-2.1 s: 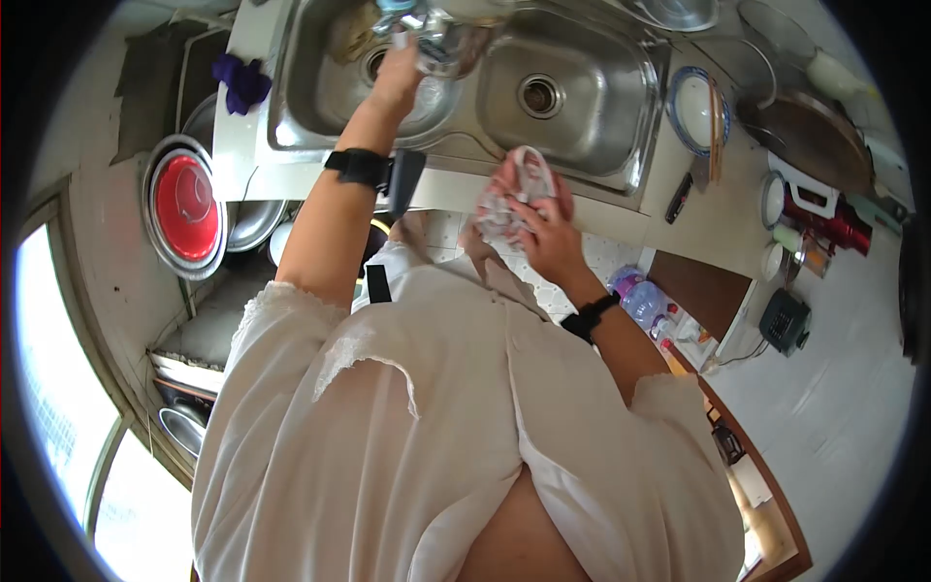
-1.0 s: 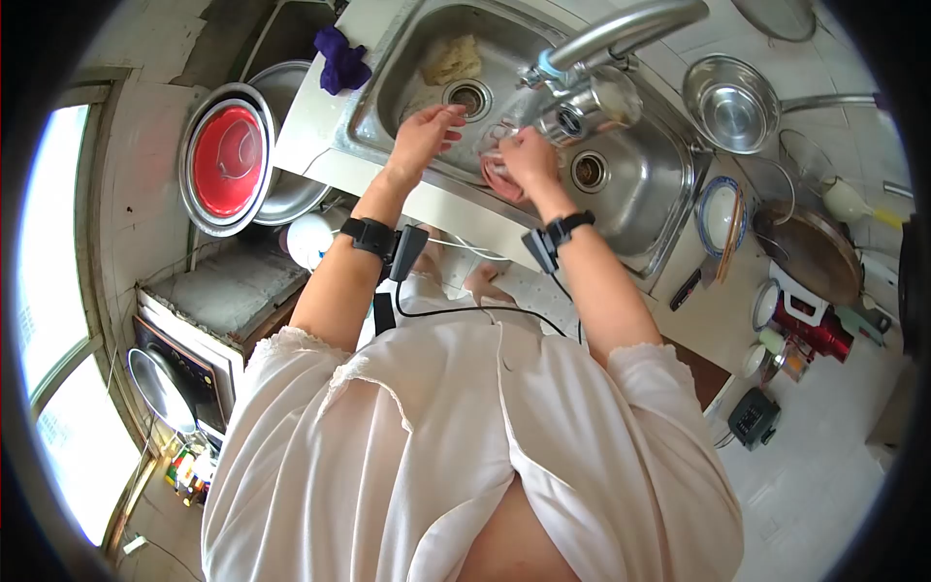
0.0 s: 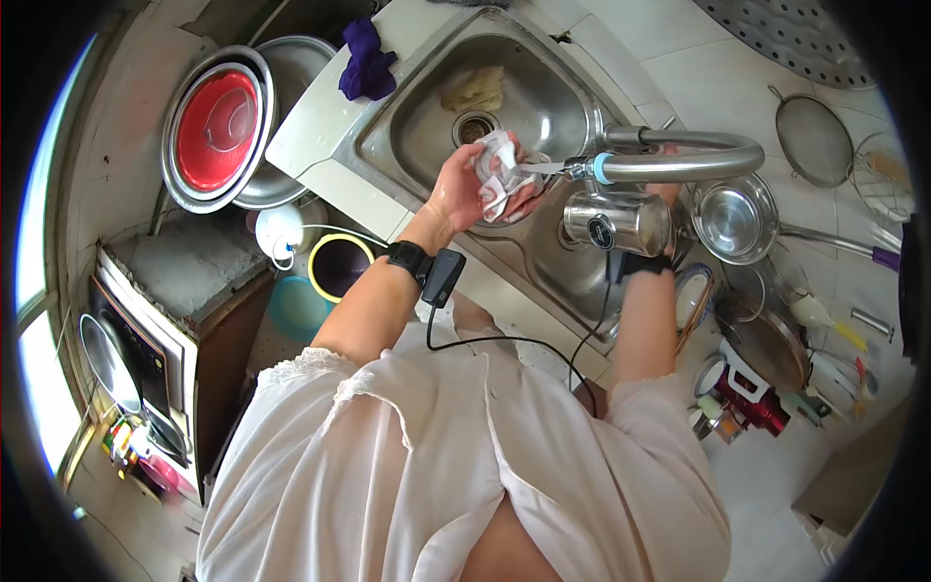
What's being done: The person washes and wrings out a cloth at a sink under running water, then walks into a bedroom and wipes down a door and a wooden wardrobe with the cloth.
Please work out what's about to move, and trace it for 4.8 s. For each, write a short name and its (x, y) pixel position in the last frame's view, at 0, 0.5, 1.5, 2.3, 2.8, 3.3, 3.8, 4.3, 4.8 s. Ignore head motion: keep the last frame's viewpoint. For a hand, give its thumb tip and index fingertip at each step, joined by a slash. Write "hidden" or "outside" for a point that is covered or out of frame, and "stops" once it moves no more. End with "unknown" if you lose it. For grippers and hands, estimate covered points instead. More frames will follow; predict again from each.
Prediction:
pink and white floral cloth: (505, 175) (483, 151) (499, 151) (518, 167) (519, 176) (509, 181) (510, 166) (512, 183) (492, 185)
left hand: (485, 144)/(519, 141) (474, 122)/(506, 137) (489, 167)/(479, 159) (463, 135)/(490, 149) (469, 152)/(489, 159) (474, 165)/(477, 153) (498, 164)/(504, 139) (464, 185)/(462, 156) (516, 213)/(544, 191)
right hand: (661, 145)/(652, 140) (465, 155)/(486, 145) (551, 125)/(532, 121) (580, 147)/(575, 141) (575, 158)/(566, 131) (603, 179)/(595, 166) (528, 152)/(516, 164) (569, 173)/(571, 166) (528, 161)/(509, 183)

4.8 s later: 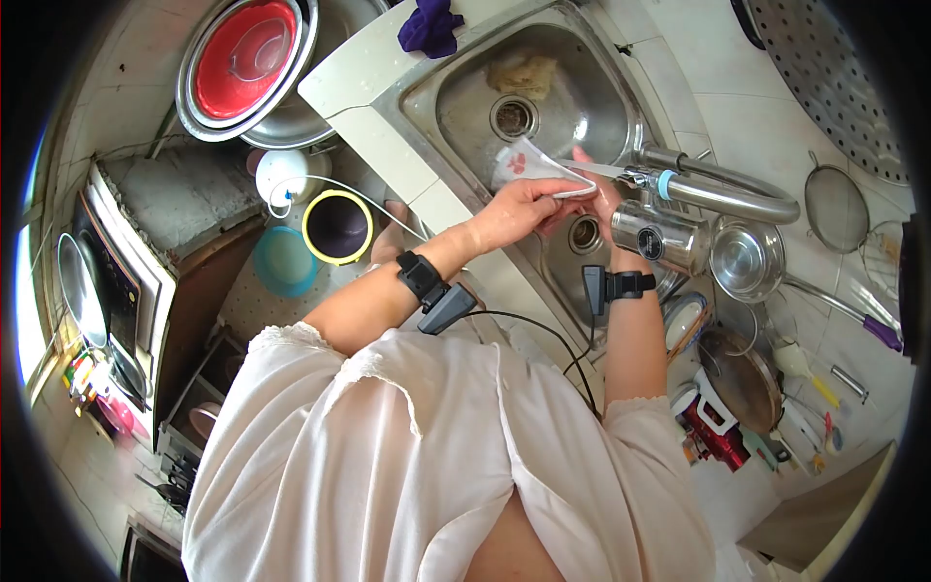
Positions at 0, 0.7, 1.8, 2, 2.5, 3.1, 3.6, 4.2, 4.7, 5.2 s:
pink and white floral cloth: (538, 172) (537, 154) (532, 176) (537, 161) (531, 144) (543, 146) (566, 150) (544, 165) (562, 151) (534, 164)
left hand: (560, 205)/(591, 191) (513, 140)/(516, 144) (528, 146)/(542, 153) (514, 128)/(522, 130) (567, 179)/(573, 154) (524, 134)/(556, 130) (525, 127)/(555, 120) (531, 141)/(545, 145) (508, 148)/(513, 127) (577, 201)/(587, 174)
right hand: (578, 158)/(551, 174) (562, 160)/(553, 143) (546, 128)/(542, 144) (577, 145)/(560, 148) (588, 148)/(564, 145) (585, 180)/(571, 181) (647, 187)/(629, 172) (574, 142)/(565, 143) (648, 161)/(636, 157) (560, 170)/(535, 171)

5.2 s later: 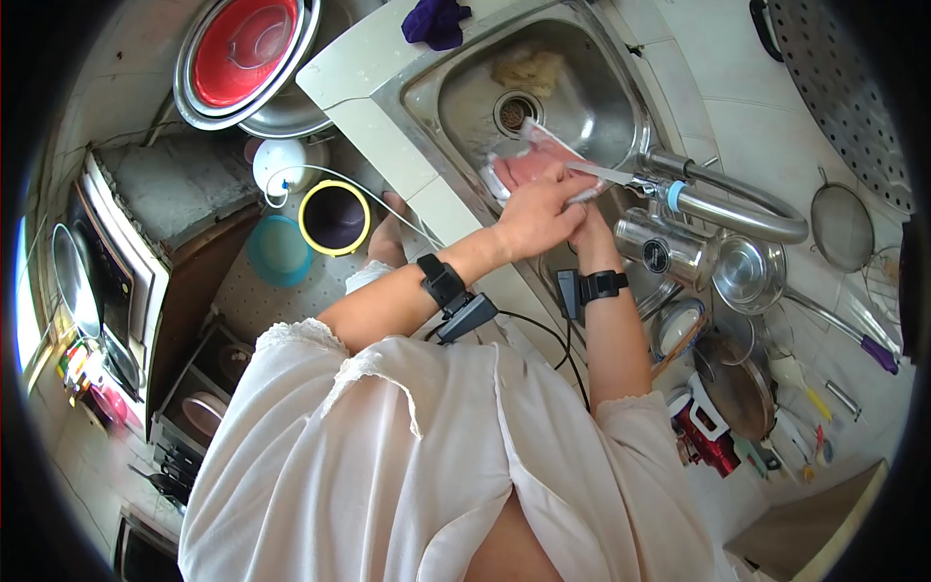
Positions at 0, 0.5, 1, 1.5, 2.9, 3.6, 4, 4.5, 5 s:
pink and white floral cloth: (538, 164) (575, 158) (593, 182) (584, 180) hidden (566, 163) (543, 136) (541, 160) (540, 182)
left hand: (581, 205)/(593, 177) (542, 169)/(539, 157) (585, 141)/(575, 136) (593, 137)/(603, 149) (619, 180)/(615, 164) (563, 114)/(569, 126) (534, 104)/(556, 124) (574, 116)/(560, 121) (553, 132)/(553, 140)
right hand: (564, 171)/(538, 171) (605, 130)/(579, 112) (667, 187)/(656, 171) (646, 179)/(635, 165) (671, 196)/(661, 181) (670, 198)/(682, 189) (527, 117)/(557, 114) (563, 125)/(543, 123) (568, 179)/(552, 176)

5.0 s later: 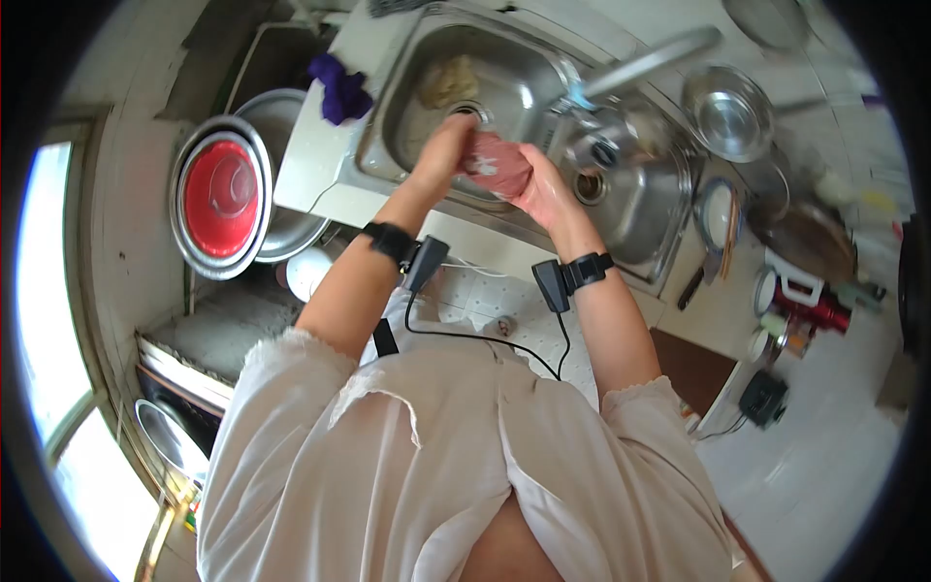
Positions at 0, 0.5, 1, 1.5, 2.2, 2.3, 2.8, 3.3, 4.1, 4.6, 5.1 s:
pink and white floral cloth: (495, 163) (654, 379) (677, 480) (684, 498) (658, 532) (657, 534) (664, 536) (709, 528) (770, 466) (805, 425) (840, 362)
left hand: (475, 119)/(481, 125) (676, 356)/(681, 350) (682, 482)/(689, 466) (670, 492)/(672, 490) (654, 533)/(657, 533) (654, 535)/(656, 535) (666, 535)/(665, 534) (715, 525)/(713, 527) (777, 462)/(775, 465) (810, 417)/(810, 417) (843, 361)/(842, 358)
right hand: (516, 146)/(502, 152) (651, 388)/(653, 362) (675, 487)/(681, 482) (689, 506)/(693, 505) (655, 537)/(655, 534) (654, 540)/(655, 536) (662, 541)/(662, 539) (715, 526)/(712, 527) (774, 465)/(772, 463) (809, 427)/(810, 425) (842, 362)/(840, 359)

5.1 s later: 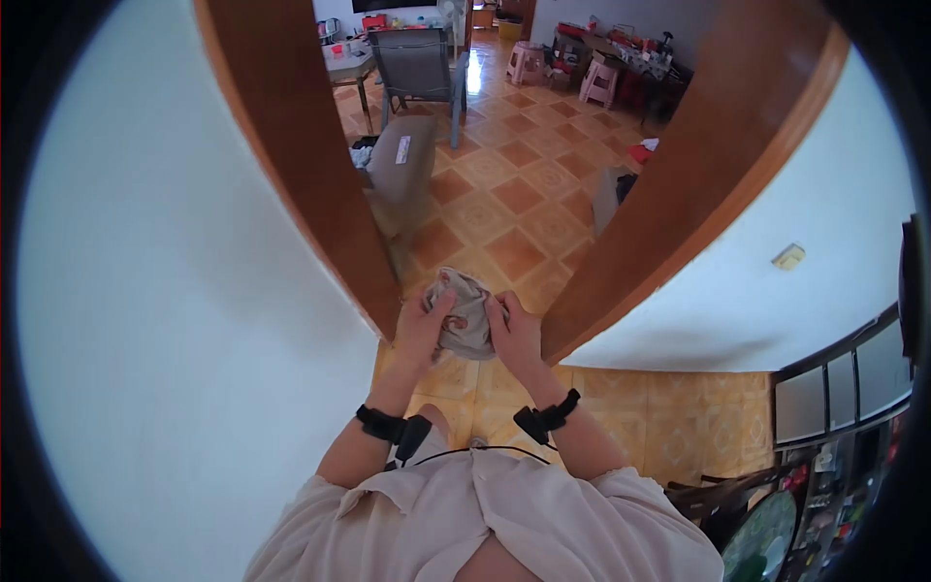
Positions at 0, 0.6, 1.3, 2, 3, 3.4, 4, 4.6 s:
pink and white floral cloth: (463, 313) (529, 115) (530, 58) (518, 30) (500, 9) (501, 5) outside outside
left hand: (451, 294)/(452, 292) (537, 108)/(543, 106) (545, 55)/(545, 59) (514, 27)/(516, 28) (497, 4)/(501, 6) (499, 1)/(502, 4) outside outside
right hand: (489, 305)/(494, 306) (546, 124)/(543, 127) (534, 62)/(529, 63) (516, 26)/(510, 26) (502, 7)/(499, 7) (501, 3)/(500, 3) outside outside

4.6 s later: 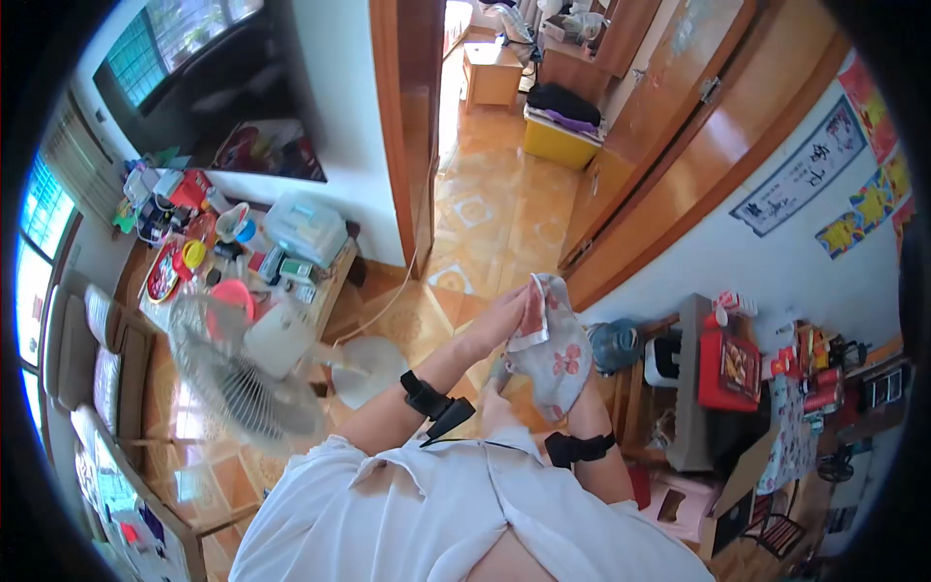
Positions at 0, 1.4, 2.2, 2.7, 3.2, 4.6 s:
pink and white floral cloth: (550, 346) (516, 39) (427, 27) outside outside outside
left hand: (536, 284)/(549, 301) (509, 29)/(510, 33) (443, 56)/(442, 60) (471, 51)/(468, 57) (487, 40)/(483, 43) (461, 25)/(452, 28)
right hand: (561, 323)/(546, 312) (523, 33)/(515, 35) (432, 32)/(427, 28) outside outside outside

